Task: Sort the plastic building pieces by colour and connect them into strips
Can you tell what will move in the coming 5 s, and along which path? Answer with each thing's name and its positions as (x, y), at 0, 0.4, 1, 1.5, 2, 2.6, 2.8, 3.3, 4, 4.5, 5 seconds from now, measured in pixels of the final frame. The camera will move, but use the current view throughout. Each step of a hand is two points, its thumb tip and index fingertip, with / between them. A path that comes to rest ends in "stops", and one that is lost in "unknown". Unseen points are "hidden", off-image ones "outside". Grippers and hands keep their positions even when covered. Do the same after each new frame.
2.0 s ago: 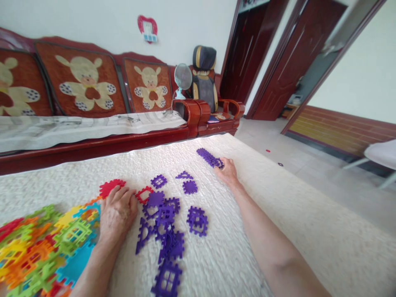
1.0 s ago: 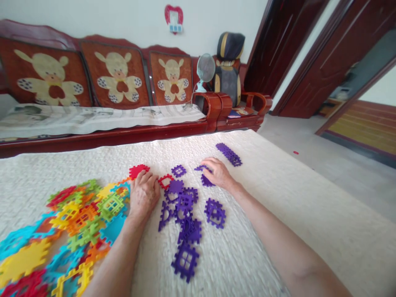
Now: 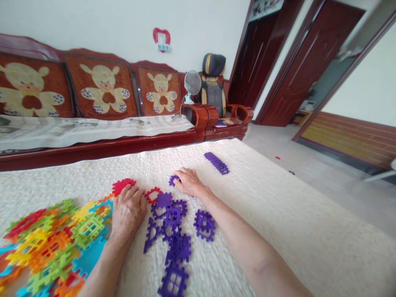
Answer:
purple square cut-out piece: (175, 180) (187, 171) (226, 171) (227, 170) (226, 172) (226, 172) (226, 172) hidden hidden hidden hidden
purple square frame piece: (173, 214) (173, 214) (173, 214) (173, 214) (173, 214) (195, 189) (200, 180) (211, 178) (230, 171) stops
purple four-pane window piece: (180, 207) (180, 207) (180, 207) (180, 207) (180, 207) (181, 199) (186, 203) stops
right hand: (176, 180)/(174, 175) (185, 177)/(185, 168) (223, 173)/(226, 167) (222, 172)/(225, 163) (190, 212)/(180, 203) (197, 196)/(192, 190) (205, 177)/(203, 182) (211, 176)/(212, 171) (226, 175)/(229, 164) stops

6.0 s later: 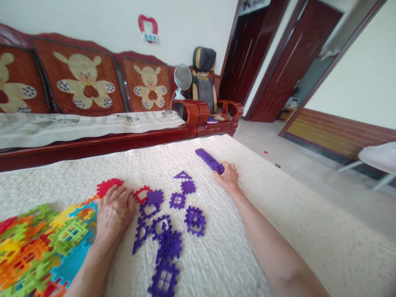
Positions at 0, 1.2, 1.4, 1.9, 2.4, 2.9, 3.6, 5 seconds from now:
purple four-pane window piece: (178, 200) (178, 200) (178, 200) (186, 183) (200, 174) (202, 174) (212, 173) (222, 173)
right hand: (215, 172)/(221, 164) (211, 169)/(212, 159) (187, 189)/(183, 187) (189, 190)/(182, 179) (198, 177)/(198, 171) (197, 177)/(201, 174) (212, 178)/(208, 168) (217, 176)/(217, 165)

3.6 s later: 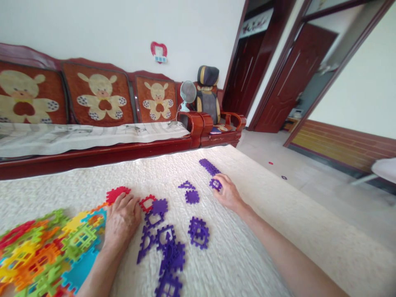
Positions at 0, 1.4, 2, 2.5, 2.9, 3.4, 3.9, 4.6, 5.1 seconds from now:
purple four-pane window piece: (215, 184) (225, 184) stops
purple open square frame piece: (155, 218) (155, 218) (155, 218) (155, 218) (155, 218) (155, 218) (161, 218) (190, 190) (209, 204)
left hand: (137, 204)/(140, 200) (136, 204)/(140, 201) (132, 209)/(140, 207) (129, 226)/(140, 214) (146, 223)/(149, 215) (141, 223)/(148, 216) stops
right hand: (216, 189)/(212, 179) (221, 187)/(221, 176) (216, 191)/(212, 188) (216, 190)/(212, 187) (216, 190)/(213, 188) (213, 191)/(207, 188) (169, 219)/(162, 219) (197, 192)/(193, 190) (208, 208)/(205, 192)

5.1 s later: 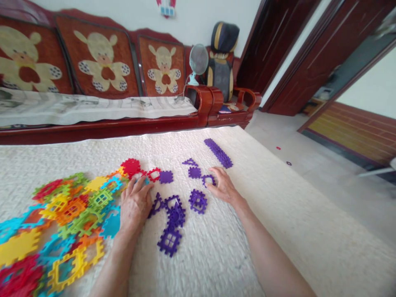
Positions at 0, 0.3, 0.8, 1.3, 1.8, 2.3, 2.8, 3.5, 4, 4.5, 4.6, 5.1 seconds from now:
purple open square frame piece: (209, 180) (209, 181) (234, 169) (232, 164) stops
purple arched frame piece: (198, 200) (198, 200) (198, 200) (198, 200) (198, 200) (198, 200) (198, 200) (212, 183) (212, 181) (213, 182) (213, 183) (213, 174)
right hand: (209, 183)/(207, 170) (206, 189)/(206, 173) (227, 170)/(232, 161) (227, 166)/(232, 160) (226, 165)/(233, 157) (202, 179)/(196, 173) (200, 204)/(197, 187) (220, 189)/(203, 179) (208, 185)/(209, 177) (218, 191)/(208, 174) (219, 190)/(208, 175) (217, 176)/(212, 176)

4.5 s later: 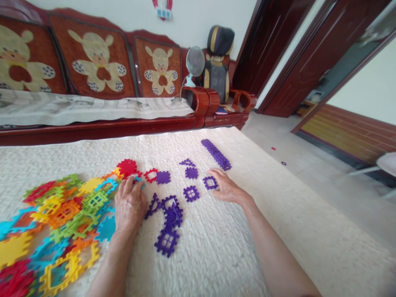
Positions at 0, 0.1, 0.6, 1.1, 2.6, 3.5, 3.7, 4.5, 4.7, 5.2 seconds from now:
purple arched frame piece: (210, 182) (210, 183) (210, 174) (227, 165) (227, 168) (227, 168) (227, 168) hidden hidden hidden
purple four-pane window piece: (191, 194) (191, 194) (191, 194) (191, 194) (191, 194) (205, 182) (205, 183) (230, 170) (230, 169) (227, 172)
right hand: (215, 191)/(205, 175) (216, 190)/(205, 175) (214, 176)/(209, 176) (223, 171)/(225, 163) (196, 197)/(189, 187) (202, 186)/(209, 173) (203, 187)/(205, 176) (227, 173)/(231, 164) (226, 173)/(231, 165) (196, 190)/(190, 185)

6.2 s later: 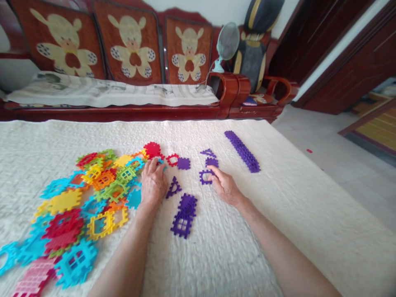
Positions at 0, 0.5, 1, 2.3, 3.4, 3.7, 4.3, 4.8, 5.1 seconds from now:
purple rounded-hole frame piece: (207, 177) (208, 182) (254, 165) (254, 167) (257, 171) stops
purple solid square piece: (189, 204) (189, 204) (189, 204) (189, 204) (206, 181) (213, 179) stops
purple triangle piece: (185, 210) (185, 210) (185, 210) (185, 210) (198, 176) (202, 173) stops
right hand: (213, 177)/(206, 168) (208, 187)/(209, 175) (247, 165)/(258, 153) (248, 170)/(250, 157) (208, 186)/(201, 177) (216, 184)/(210, 168) (210, 180)/(209, 168) (214, 177)/(212, 167) (185, 238)/(181, 214)

